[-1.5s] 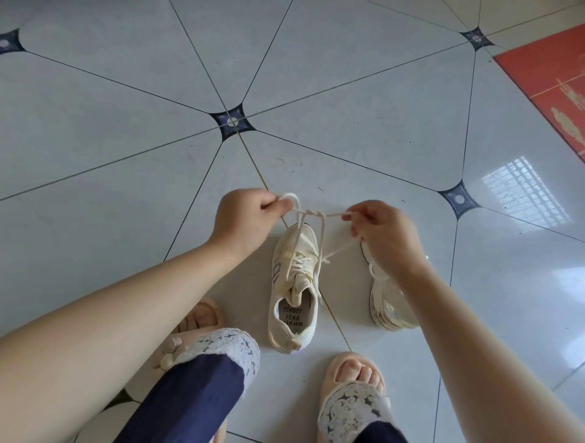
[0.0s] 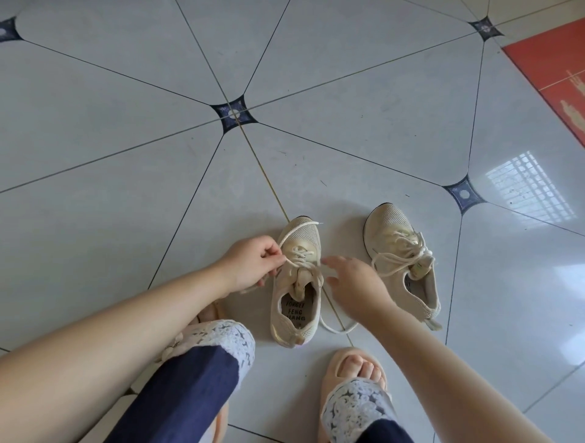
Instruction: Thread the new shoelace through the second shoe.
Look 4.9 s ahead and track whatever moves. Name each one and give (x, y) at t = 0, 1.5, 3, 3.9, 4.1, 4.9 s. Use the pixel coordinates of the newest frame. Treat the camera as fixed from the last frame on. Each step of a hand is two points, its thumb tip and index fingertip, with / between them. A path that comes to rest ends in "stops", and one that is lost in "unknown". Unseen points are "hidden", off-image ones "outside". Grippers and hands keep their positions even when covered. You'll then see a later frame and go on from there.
left hand: (284, 255)/(280, 262) (294, 252)/(304, 239) (268, 252)/(272, 257) (253, 258)/(254, 263) (252, 250)/(255, 256) (255, 250)/(255, 257)
right hand: (328, 274)/(323, 261) (294, 256)/(298, 255) (331, 250)/(331, 252) (350, 240)/(335, 241) (351, 242)/(338, 240) (347, 256)/(350, 266)

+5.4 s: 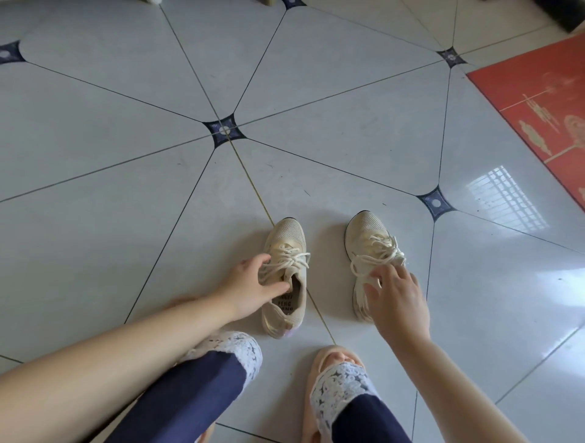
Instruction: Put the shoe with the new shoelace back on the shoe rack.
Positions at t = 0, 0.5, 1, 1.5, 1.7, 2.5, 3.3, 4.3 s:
cream sneaker with iridescent heel (left shoe): (285, 277) (308, 264) (314, 264) (315, 264) (327, 275) (410, 173) hidden hidden
cream sneaker (right shoe): (373, 258) (360, 261) (367, 262) (362, 259) (373, 264) (504, 125) hidden hidden
cream shoelace threaded in sneaker: (287, 259) (311, 245) (320, 245) (322, 247) (331, 254) (409, 146) hidden hidden
left hand: (285, 284)/(269, 254) (294, 279)/(296, 246) (313, 277)/(310, 247) (315, 278)/(311, 249) (324, 286)/(320, 255) (385, 111)/(390, 105) unknown
right hand: (371, 281)/(373, 275) (359, 287)/(349, 283) (338, 278)/(358, 304) (347, 277)/(349, 285) (363, 281)/(362, 291) (464, 178)/(466, 194) unknown

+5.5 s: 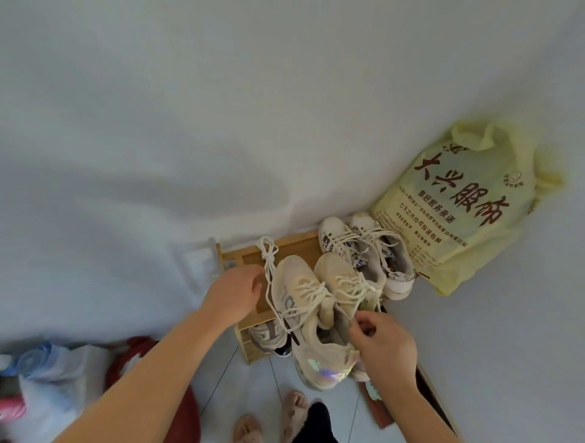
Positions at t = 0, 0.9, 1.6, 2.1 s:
cream sneaker with iridescent heel (left shoe): (311, 322) (298, 280) (280, 265) (282, 269)
cream sneaker (right shoe): (350, 300) (328, 259) (307, 246) (309, 248)
cream shoelace threaded in sneaker: (309, 300) (295, 265) (277, 251) (278, 252)
loose bundled white shoelace: (270, 267) (258, 284) (252, 282) (254, 280)
left hand: (257, 275)/(267, 266) (248, 276)/(261, 269) (243, 275)/(257, 267) (253, 270)/(259, 258)
right hand: (354, 326)/(358, 338) (330, 282)/(334, 292) (310, 267)/(312, 268) (308, 260)/(314, 268)

